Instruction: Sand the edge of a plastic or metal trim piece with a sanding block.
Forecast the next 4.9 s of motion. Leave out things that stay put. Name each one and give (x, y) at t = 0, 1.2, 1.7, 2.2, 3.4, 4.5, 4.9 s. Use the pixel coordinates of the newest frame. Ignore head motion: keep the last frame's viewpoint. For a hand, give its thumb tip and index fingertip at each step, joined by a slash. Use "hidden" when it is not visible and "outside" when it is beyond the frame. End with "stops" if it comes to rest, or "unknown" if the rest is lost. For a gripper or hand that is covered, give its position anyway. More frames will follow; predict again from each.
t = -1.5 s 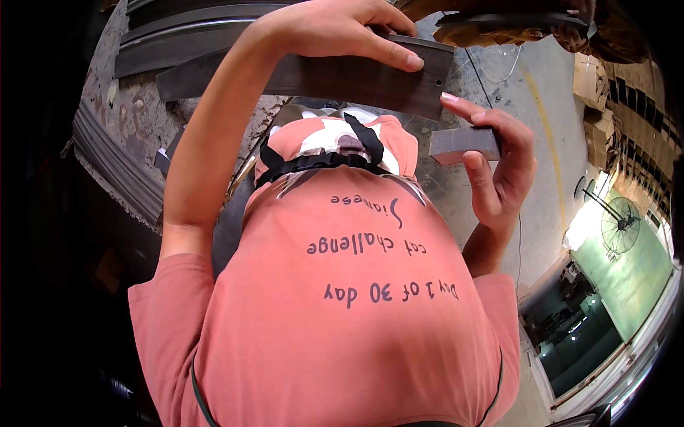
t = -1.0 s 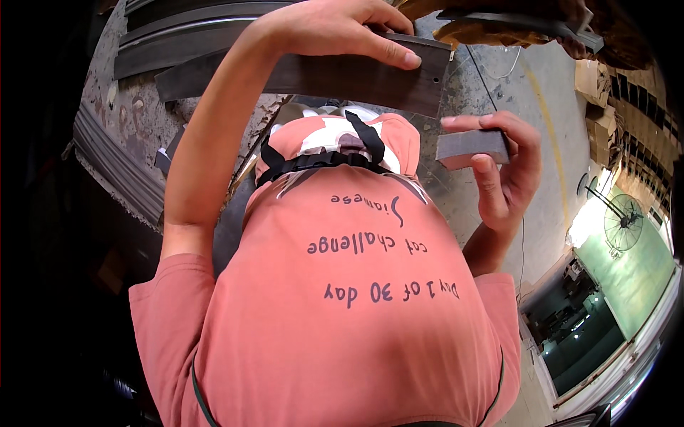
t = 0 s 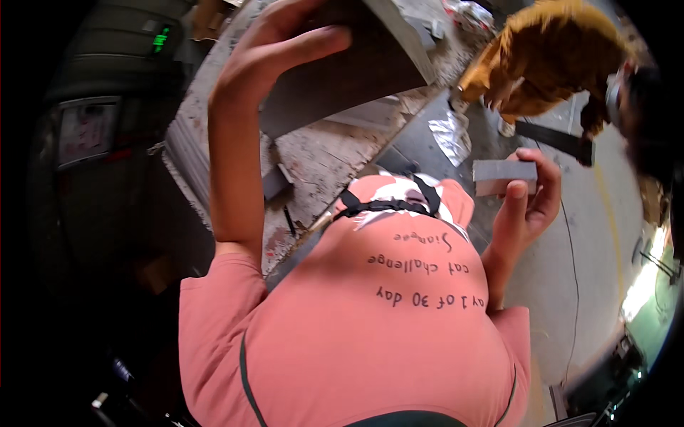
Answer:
curved gray trim piece: (342, 69) (153, 156) (169, 162) (178, 147) (208, 90) (220, 107) (228, 120)
gray sanding block: (503, 177) hidden hidden (145, 81) (320, 88) (333, 105) (363, 121)
left hand: (309, 40)/(325, 8) (102, 205)/(83, 156) (132, 226)/(96, 159) (108, 198)/(99, 140) (73, 125)/(89, 85) (74, 128)/(92, 68) (77, 140)/(82, 95)

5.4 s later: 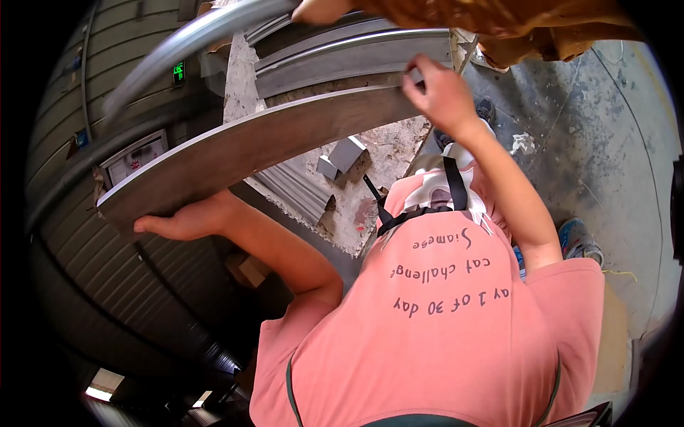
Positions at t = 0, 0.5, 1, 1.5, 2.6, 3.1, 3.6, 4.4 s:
curved gray trim piece: (262, 139) (274, 147) (290, 145) (301, 147) (351, 155) (400, 162) (428, 180) (367, 245)
gray sanding block: (414, 77) (408, 84) (416, 83) (437, 82) (453, 110) (536, 151) (524, 159) (430, 133)
left hand: (135, 232)/(125, 185) (163, 238)/(152, 196) (176, 240)/(168, 202) (189, 241)/(183, 202) (247, 184)/(250, 188) (298, 131)/(302, 132) (333, 127)/(344, 125) (394, 263)/(393, 251)
right hand: (403, 77)/(411, 69) (401, 86)/(410, 76) (413, 81)/(421, 74) (434, 81)/(442, 77) (468, 113)/(456, 117) (539, 162)/(529, 166) (542, 169)/(511, 197) (483, 137)/(429, 153)

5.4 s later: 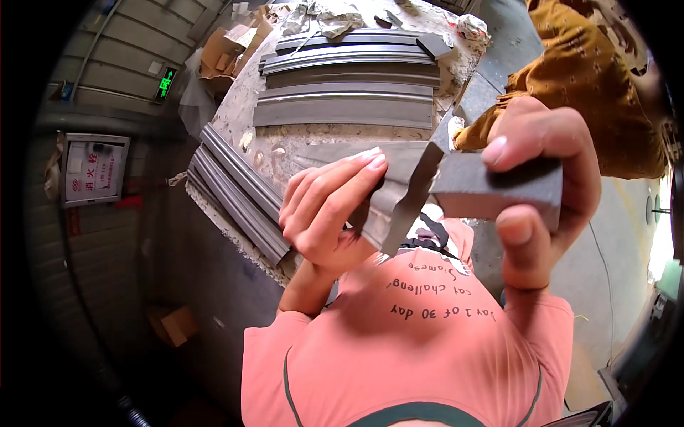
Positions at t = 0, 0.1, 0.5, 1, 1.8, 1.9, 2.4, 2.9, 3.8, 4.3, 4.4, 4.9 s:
curved gray trim piece: (393, 181) (395, 178) (430, 190) (449, 191) (454, 193) (451, 196) (450, 196) (449, 195) (440, 195) (418, 179) (420, 178) (405, 169)
gray sanding block: (494, 187) (489, 203) (494, 211) (495, 188) (508, 188) (498, 190) (507, 190) (515, 182) (520, 141) (517, 143) (512, 136) (490, 121)
left hand: (379, 187)/(375, 162) (380, 185)/(379, 157) (410, 193)/(418, 166) (431, 186)/(448, 171) (430, 186)/(452, 170) (428, 187)/(450, 172) (414, 195)/(449, 175) (417, 192)/(448, 174) (420, 190)/(440, 176) (407, 177)/(409, 160) (404, 175)/(404, 155) (394, 170)/(386, 147)
right hand: (521, 244)/(503, 143) (492, 283)/(499, 161) (473, 265)/(499, 166) (459, 189)/(484, 158) (489, 178)/(506, 158) (480, 179)/(496, 159) (498, 165)/(510, 155) (503, 158)/(516, 154) (500, 131)/(507, 137) (511, 118)/(505, 125) (518, 107)/(507, 112) (503, 95)/(488, 101)

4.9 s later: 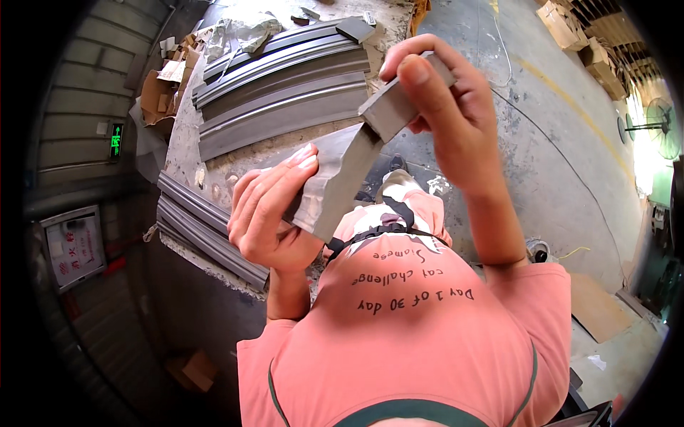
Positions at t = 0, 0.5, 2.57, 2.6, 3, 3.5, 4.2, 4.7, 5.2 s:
curved gray trim piece: (329, 176) (323, 177) (324, 136) (326, 135) (323, 128) (317, 121) (273, 123) (266, 106) (263, 97)
gray sanding block: (401, 99) (406, 114) (416, 117) (419, 114) (444, 97) (452, 92) (316, 107) (365, 66) (388, 42)
left hand: (321, 179)/(299, 162) (319, 177)/(295, 160) (297, 159)/(298, 122) (299, 159)/(300, 121) (305, 149)/(298, 120) (312, 135)/(299, 107) (287, 122)/(268, 96) (281, 113)/(256, 89) (271, 109)/(244, 85)
right hand: (405, 65)/(395, 76) (411, 78)/(398, 91) (394, 108)/(424, 91) (393, 114)/(424, 97) (422, 97)/(445, 77) (438, 118)/(456, 64) (358, 122)/(320, 97) (398, 78)/(371, 54) (407, 54)/(386, 26)

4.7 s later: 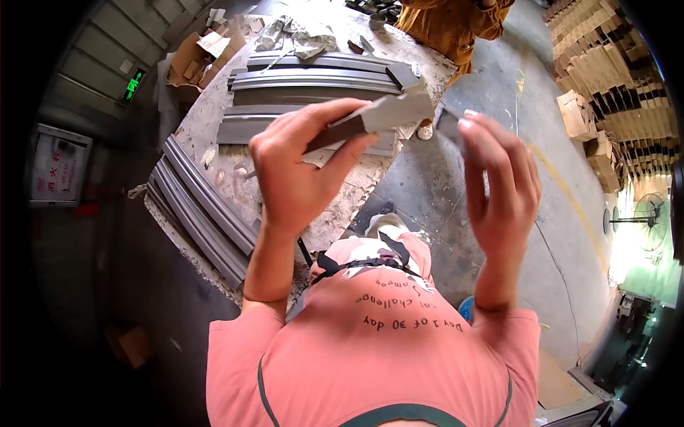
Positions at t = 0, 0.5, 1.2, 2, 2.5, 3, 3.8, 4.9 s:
curved gray trim piece: (358, 123) (358, 114) (322, 94) (222, 131) (215, 134) (212, 118) (236, 137) (274, 111)
gray sanding block: (451, 128) (465, 114) (454, 114) (400, 172) (396, 176) (386, 167) (387, 180) (405, 185)
left hand: (366, 134)/(357, 105) (357, 127)/(349, 96) (326, 109)/(303, 85) (187, 92)/(176, 82) (188, 93)/(178, 84) (216, 100)/(183, 101) (218, 127)/(206, 83) (269, 46)/(266, 22)
right hand: (466, 144)/(464, 123) (471, 127)/(472, 103) (450, 129)/(462, 104) (402, 181)/(404, 162) (397, 184)/(400, 166) (391, 177)/(388, 151) (389, 190)/(391, 164) (406, 194)/(407, 174)

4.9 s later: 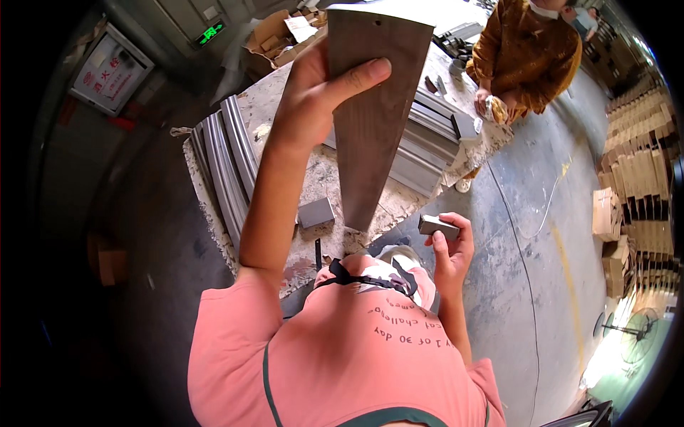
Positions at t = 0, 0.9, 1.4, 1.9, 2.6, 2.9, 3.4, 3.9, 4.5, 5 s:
curved gray trim piece: (369, 123) (477, 217) (476, 223) (474, 227) (461, 212) (432, 209) (405, 174) (393, 154) (365, 143) (373, 142)
gray sanding block: (438, 227) (459, 250) (467, 257) (530, 208) (523, 185) (478, 171) hidden hidden hidden hidden
dirty white rag: (361, 41) (361, 41) (361, 41) (361, 41) (361, 41) (361, 41) (361, 41) (361, 41) (356, 44) outside
left hand: (388, 68)/(389, 44) (509, 220)/(500, 219) (505, 228)/(496, 223) (507, 227)/(494, 225) (432, 237)/(442, 196) (423, 228)/(421, 188) (404, 199)/(381, 150) (388, 185)/(358, 139) (362, 166)/(335, 136) (367, 166)/(344, 138)
right hand: (436, 235)/(443, 218) (463, 253)/(462, 241) (472, 259)/(470, 247) (540, 214)/(534, 203) (532, 191)/(523, 177) (488, 178)/(482, 168) (363, 204)/(358, 193) (400, 116)/(401, 112) (352, 64)/(352, 62) outside

